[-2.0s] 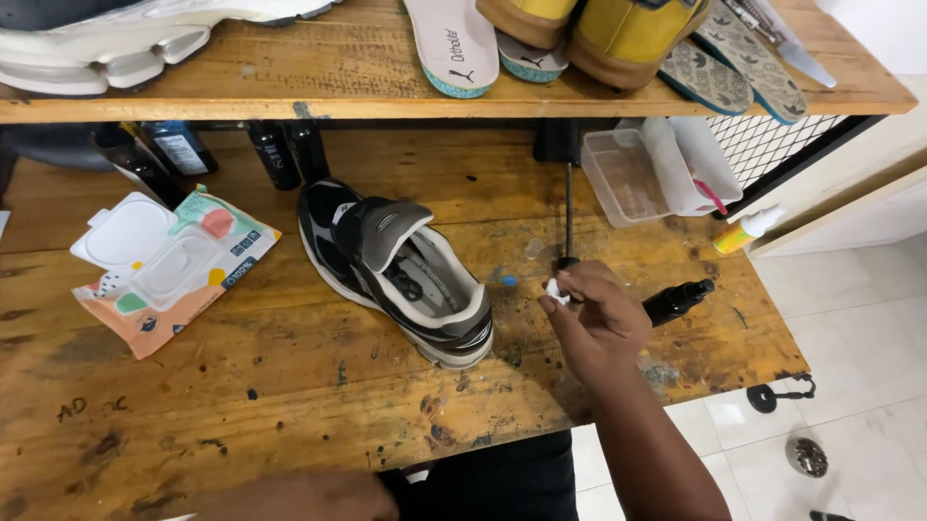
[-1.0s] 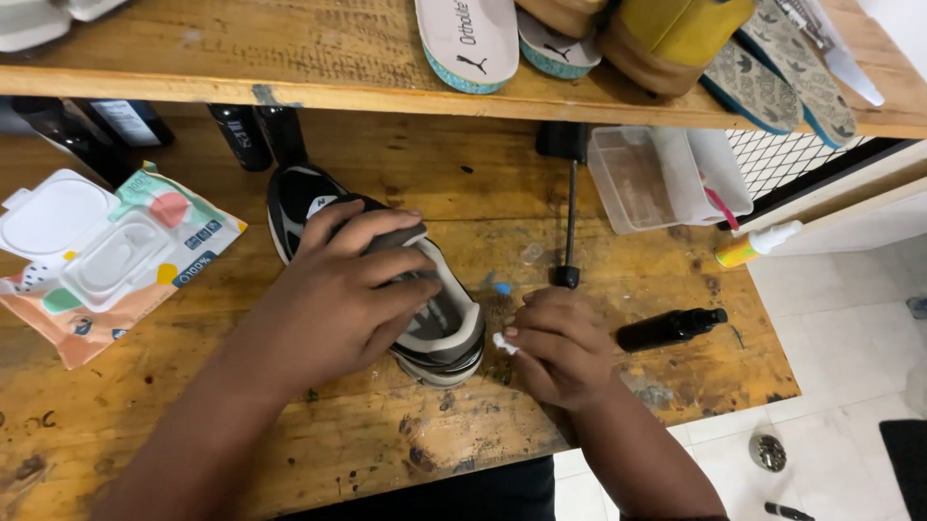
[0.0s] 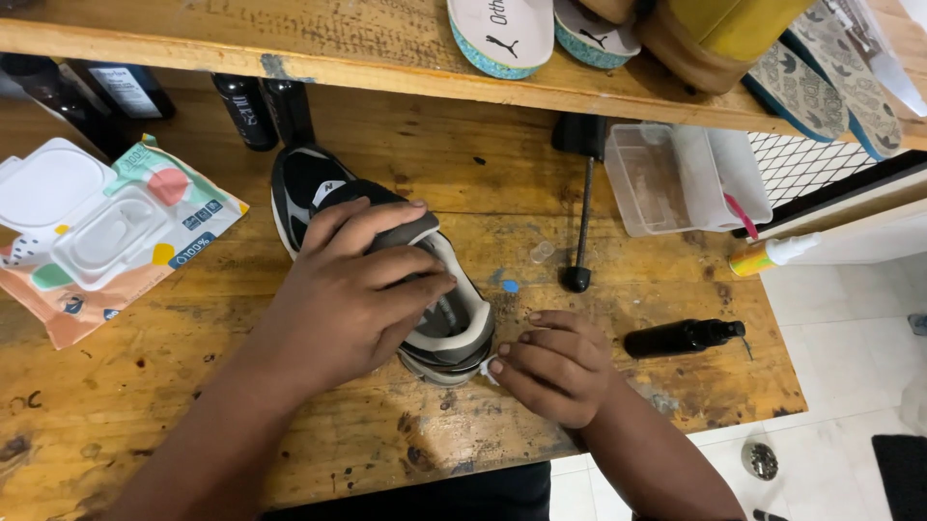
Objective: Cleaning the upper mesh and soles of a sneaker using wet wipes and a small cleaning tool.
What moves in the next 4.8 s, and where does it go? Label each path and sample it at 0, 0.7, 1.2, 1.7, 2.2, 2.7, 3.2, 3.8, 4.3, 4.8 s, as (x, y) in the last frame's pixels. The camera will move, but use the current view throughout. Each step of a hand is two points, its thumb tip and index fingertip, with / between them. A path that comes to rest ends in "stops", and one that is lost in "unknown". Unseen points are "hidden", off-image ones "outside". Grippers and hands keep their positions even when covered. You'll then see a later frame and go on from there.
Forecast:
small stained white wet wipe: (490, 369) (486, 355) (481, 361) (496, 348) (497, 348) (494, 342) (503, 334) (495, 344) (503, 338) (505, 337)

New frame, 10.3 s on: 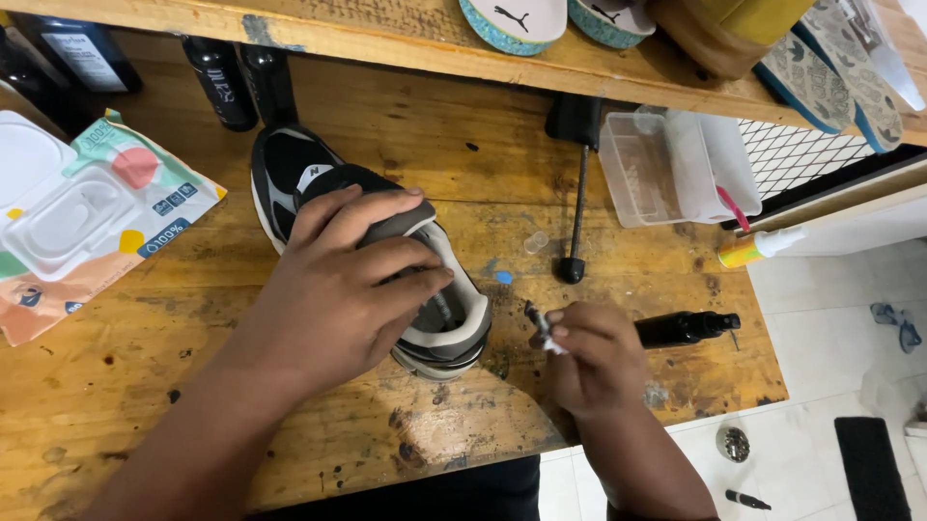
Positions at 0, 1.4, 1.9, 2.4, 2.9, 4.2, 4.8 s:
small stained white wet wipe: (545, 333) (583, 286) (585, 293) (578, 308) (514, 369) (551, 351) (475, 371)
left hand: (428, 297)/(445, 286) (427, 295)/(444, 286) (428, 295)/(434, 289) (422, 310)/(430, 302) (439, 301)/(450, 288) (435, 299)/(438, 296) (428, 298)/(437, 298)
right hand: (559, 335)/(553, 336) (602, 283)/(606, 277) (600, 290)/(600, 285) (590, 309)/(587, 301) (517, 362)/(524, 362) (553, 349)/(555, 346) (484, 372)/(481, 377)

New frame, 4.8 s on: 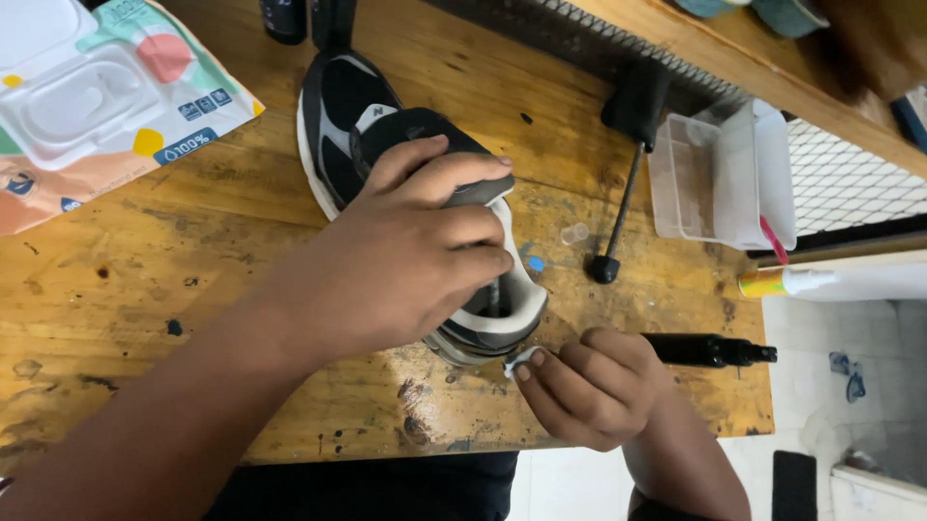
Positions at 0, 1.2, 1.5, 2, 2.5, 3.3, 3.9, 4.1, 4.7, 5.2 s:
small stained white wet wipe: (519, 362) (509, 352) (511, 352) (514, 352) (511, 351) (523, 345) (529, 344) stops
right hand: (528, 364)/(524, 369) (502, 360)/(505, 363) (506, 355)/(504, 363) (507, 357)/(508, 364) (507, 356)/(506, 361) (525, 342)/(521, 351) (531, 340)/(524, 351) (536, 336)/(534, 346) (527, 339)/(528, 351) (531, 340)/(528, 351)

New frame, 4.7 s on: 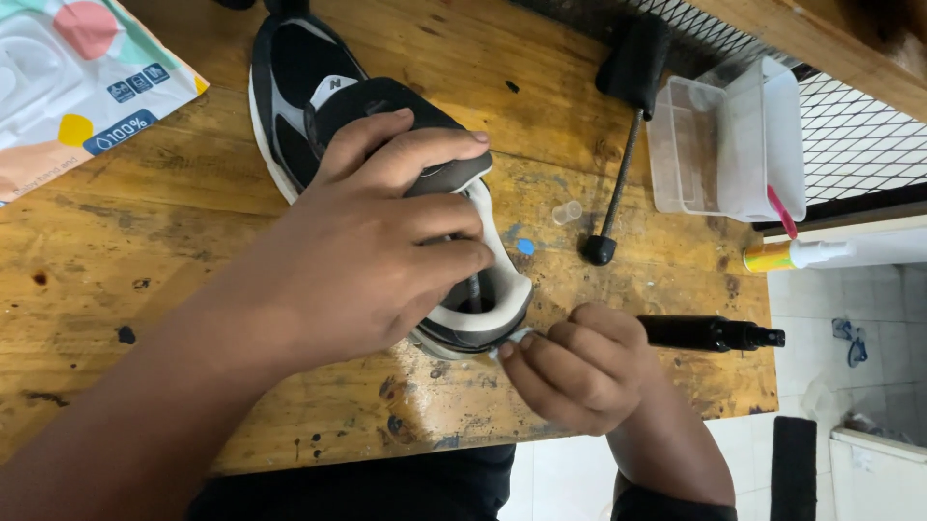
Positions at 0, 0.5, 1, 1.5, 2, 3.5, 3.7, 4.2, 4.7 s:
small stained white wet wipe: (510, 342) (516, 338) (507, 344) (511, 340) (500, 347) (630, 312) (632, 297) (626, 280) (645, 267)
left hand: (468, 267)/(467, 271) (471, 263)/(469, 272) (471, 257)/(463, 269) (469, 264)/(468, 270) (468, 265)/(470, 268) (469, 285)/(487, 277) (469, 286)/(497, 276) (468, 283)/(496, 283) (477, 297)/(503, 280)
right hand: (510, 335)/(510, 349) (514, 336)/(510, 348) (505, 341)/(505, 350) (509, 338)/(506, 350) (496, 345)/(497, 355) (645, 312)/(638, 302) (654, 290)/(646, 279) (652, 273)/(646, 261) (680, 261)/(678, 248)

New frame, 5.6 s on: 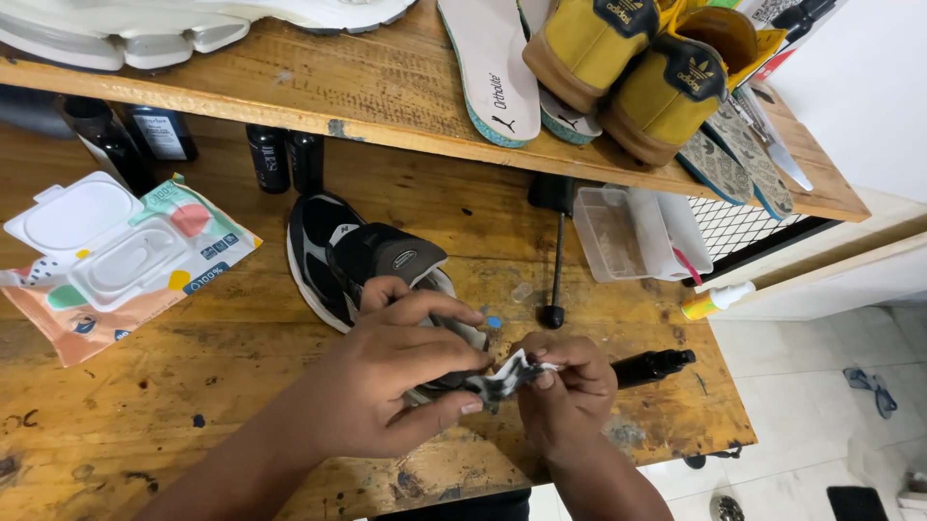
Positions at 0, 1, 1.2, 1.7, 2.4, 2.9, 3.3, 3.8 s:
small stained white wet wipe: (504, 379) (511, 380) (504, 393) (497, 408) (503, 400) (506, 400) (501, 398) (496, 397)
left hand: (479, 402)/(485, 370) (474, 381)/(480, 375) (476, 380)/(480, 374) (476, 388)/(484, 378) (480, 397)/(462, 387) (486, 426)/(487, 399) (483, 411)/(477, 406) (467, 407)/(469, 409)
right hand: (540, 373)/(539, 364) (532, 405)/(540, 399) (504, 434)/(522, 432) (527, 432)/(530, 420) (536, 402)/(540, 389) (528, 403)/(533, 392) (512, 408)/(518, 372) (513, 401)/(513, 392)

